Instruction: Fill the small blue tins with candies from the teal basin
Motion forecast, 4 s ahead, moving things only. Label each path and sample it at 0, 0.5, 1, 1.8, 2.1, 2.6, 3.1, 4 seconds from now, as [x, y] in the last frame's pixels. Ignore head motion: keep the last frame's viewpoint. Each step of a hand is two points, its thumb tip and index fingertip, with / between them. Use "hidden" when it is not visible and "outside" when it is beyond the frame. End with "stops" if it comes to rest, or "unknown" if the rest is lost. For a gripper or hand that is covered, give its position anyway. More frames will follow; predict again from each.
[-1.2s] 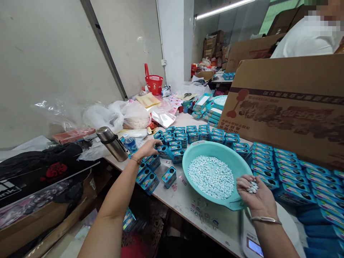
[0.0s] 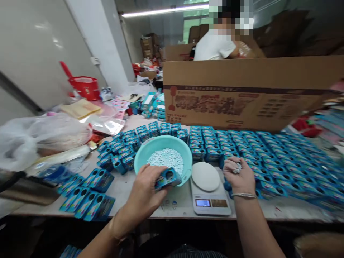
small blue tin: [167, 178] [211, 171] [209, 171] [211, 171] [204, 158] [163, 154] [160, 153] [211, 169]
handful of white and pale blue candies: [237, 168] [255, 181] [240, 171] [236, 169] [226, 165] [169, 160] [168, 158] [258, 178]
left hand: [169, 184]/[170, 171] [211, 176]/[211, 155] [174, 188]/[167, 176] [206, 175]/[207, 162] [203, 163]/[202, 154] [157, 153]/[167, 150] [153, 155]/[163, 149] [209, 174]/[208, 163]
right hand: [236, 158]/[241, 162] [252, 167]/[259, 172] [240, 160]/[244, 162] [242, 160]/[243, 164] [233, 158]/[232, 159] [172, 151]/[171, 152] [171, 150]/[170, 151] [259, 169]/[263, 170]

